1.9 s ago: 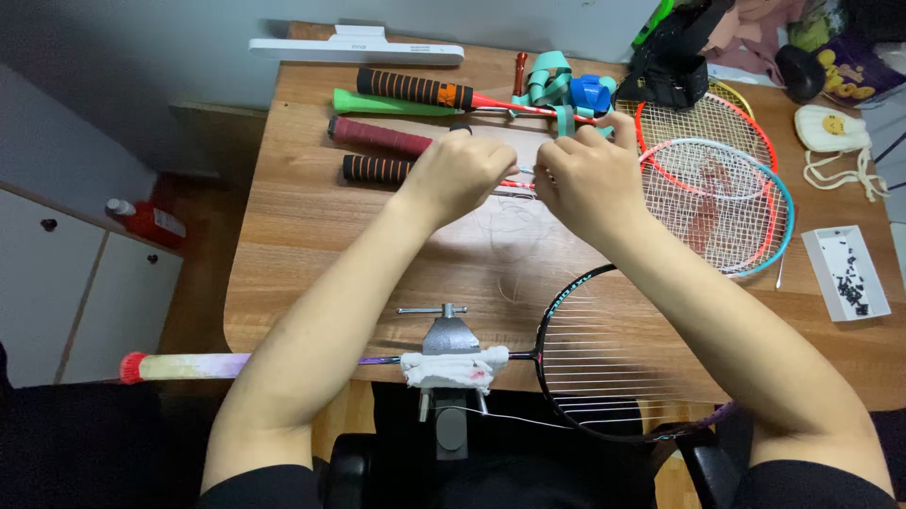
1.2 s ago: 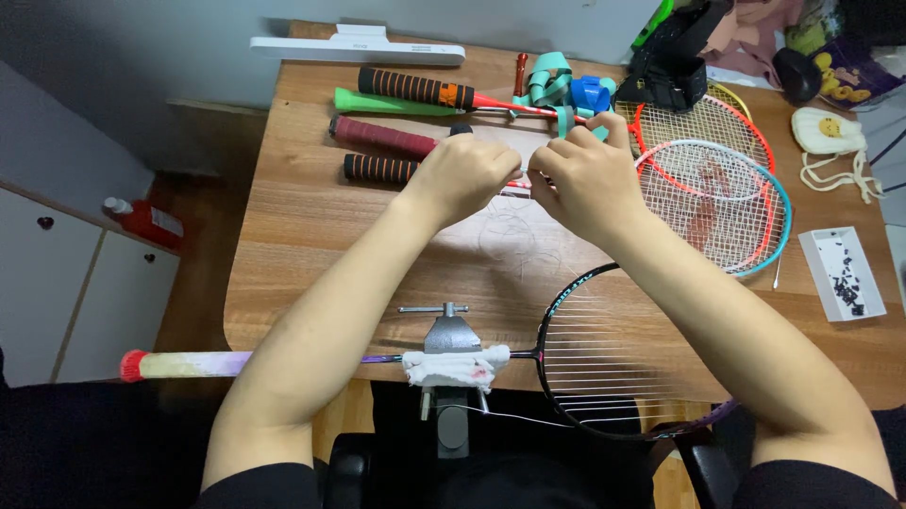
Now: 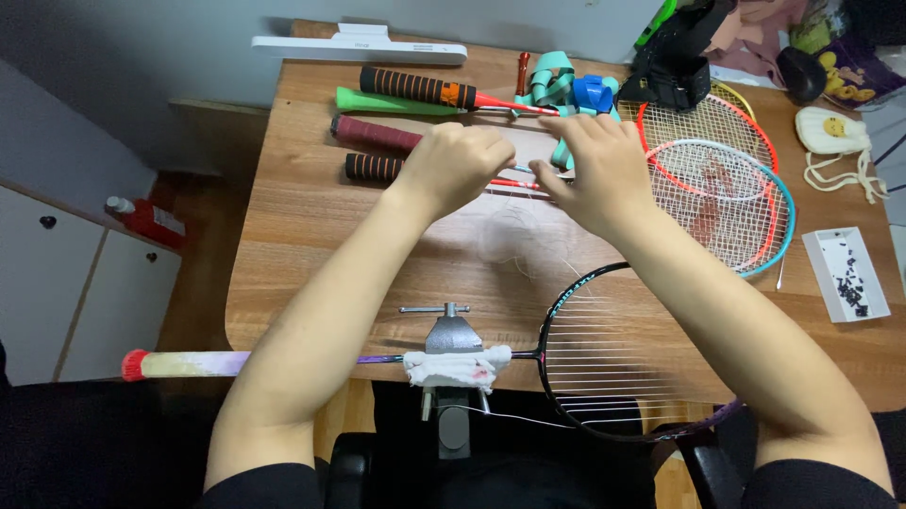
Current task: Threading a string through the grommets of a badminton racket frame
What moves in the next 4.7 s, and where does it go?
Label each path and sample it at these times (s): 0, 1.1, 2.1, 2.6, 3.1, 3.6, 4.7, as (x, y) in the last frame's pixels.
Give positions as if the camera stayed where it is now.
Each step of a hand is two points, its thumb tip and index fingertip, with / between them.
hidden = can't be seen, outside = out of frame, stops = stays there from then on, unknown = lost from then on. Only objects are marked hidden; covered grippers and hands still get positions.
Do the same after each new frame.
thin white racket string: (521, 205) (523, 193) (549, 199) (554, 200) (571, 208) (582, 256) (554, 277)
left hand: (509, 155)/(495, 159) (519, 159)/(505, 164) (544, 186)/(532, 184) (546, 189)/(539, 190) (570, 207)/(564, 207) (567, 271)/(561, 271) (528, 287)/(524, 288)
right hand: (542, 164)/(541, 125) (533, 168)/(532, 166) (562, 186)/(558, 186) (561, 187)/(556, 188) (585, 205)/(579, 204) (616, 243)/(609, 253) (582, 266)/(579, 273)

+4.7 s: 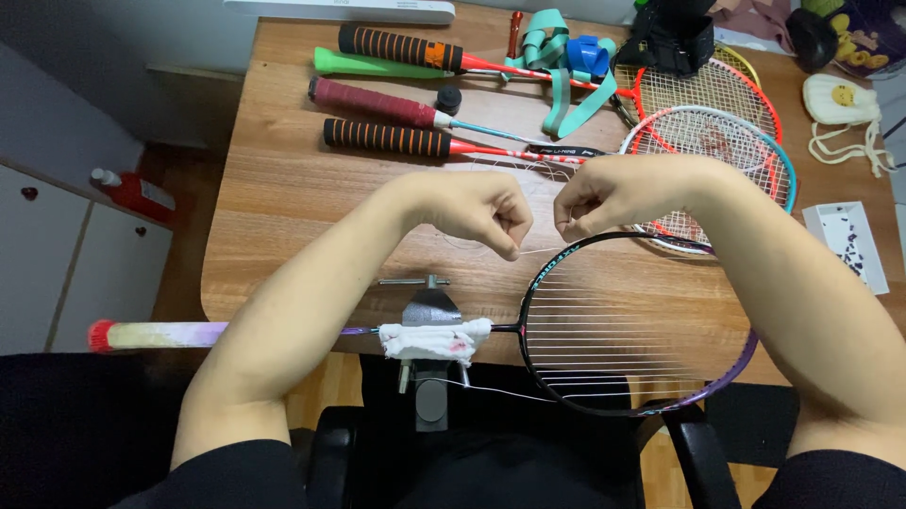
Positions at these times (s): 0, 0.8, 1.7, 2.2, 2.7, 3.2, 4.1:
right hand: (569, 237)/(567, 245) (563, 243)/(569, 248) (559, 242)/(567, 247) (558, 241)/(569, 243) (561, 243)/(584, 233) (560, 245)/(582, 232) (559, 246)/(575, 238)

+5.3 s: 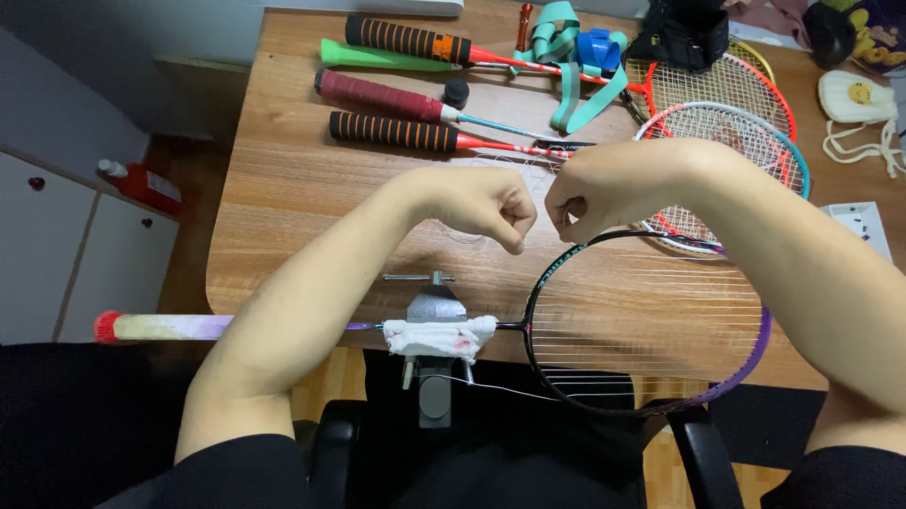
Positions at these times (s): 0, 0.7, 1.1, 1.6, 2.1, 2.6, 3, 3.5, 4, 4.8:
left hand: (517, 252)/(511, 253) (520, 251)/(511, 252) (522, 227)/(518, 231) stops

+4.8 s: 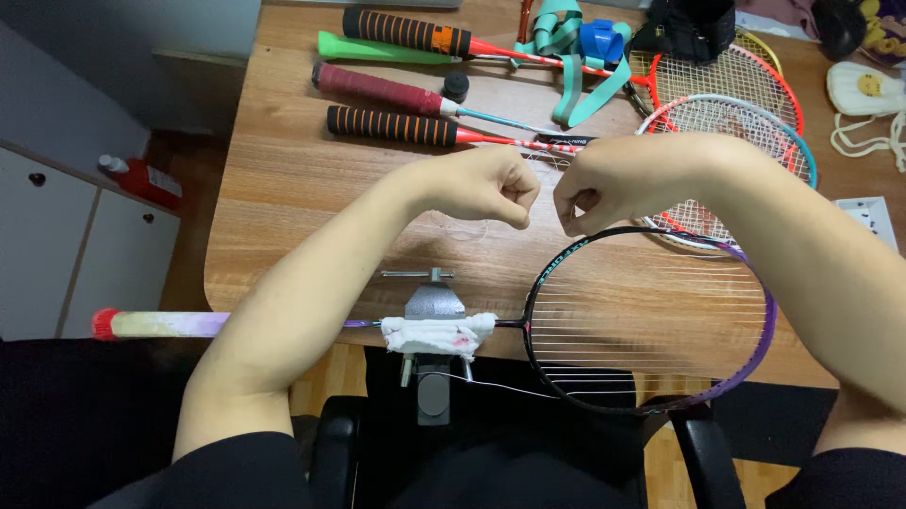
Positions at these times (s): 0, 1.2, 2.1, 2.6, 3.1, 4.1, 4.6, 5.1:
left hand: (521, 226)/(516, 230) (516, 228)/(512, 232) (512, 244)/(499, 243) (512, 242)/(498, 242) (512, 240)/(496, 239) (519, 229)/(509, 234) (522, 226)/(510, 232) (515, 232)/(508, 238)

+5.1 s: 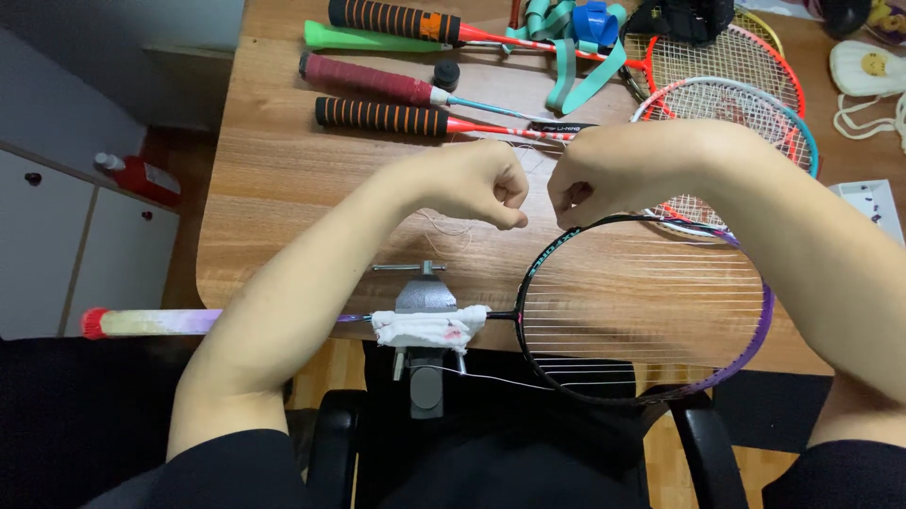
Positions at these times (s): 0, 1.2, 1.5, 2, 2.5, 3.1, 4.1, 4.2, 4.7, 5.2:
thin white racket string: (545, 225) (564, 210) (565, 205) (572, 192) (552, 217) (552, 214) (562, 213) (564, 214) (562, 219) (547, 205)
left hand: (507, 223)/(501, 230) (572, 232)/(579, 213) (571, 220)/(570, 216) (573, 217)/(570, 203) (571, 190)/(571, 186) (572, 180)/(572, 177) (565, 219)/(566, 203) (567, 220)/(566, 203) (567, 207)/(565, 194) (559, 182)/(556, 167)
right hand: (567, 226)/(579, 226) (578, 195)/(572, 203) (574, 198)/(568, 203) (586, 175)/(581, 173) (579, 153)/(568, 156) (564, 162)/(570, 156) (560, 184)/(564, 177) (562, 183)/(564, 176) (563, 183)/(565, 158) (563, 168)/(568, 165)

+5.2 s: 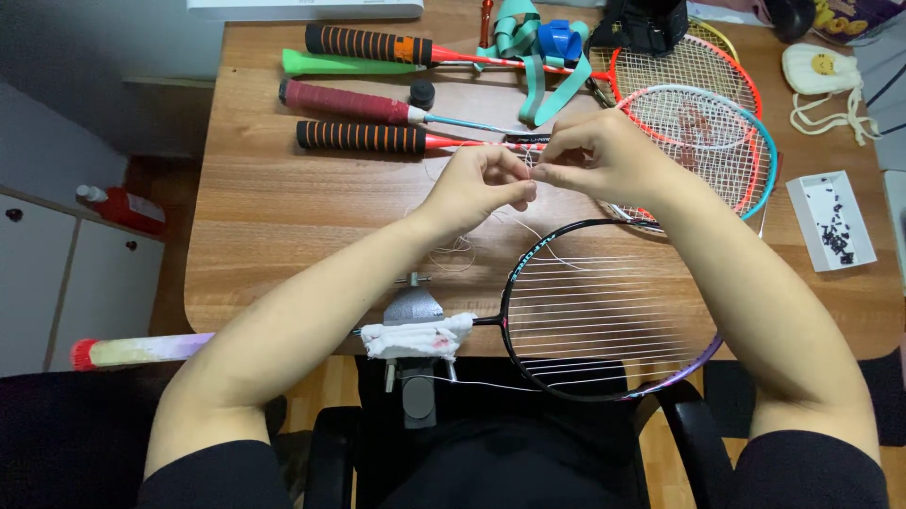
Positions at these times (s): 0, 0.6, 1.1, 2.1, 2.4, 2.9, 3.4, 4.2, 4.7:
left hand: (536, 190)/(533, 176) (532, 192)/(529, 158) (539, 195)/(529, 175) (544, 232)/(544, 219) (542, 228)/(543, 213) (544, 232)/(538, 217) (535, 239)/(535, 221) (540, 233)/(535, 240) (540, 230)/(537, 238)

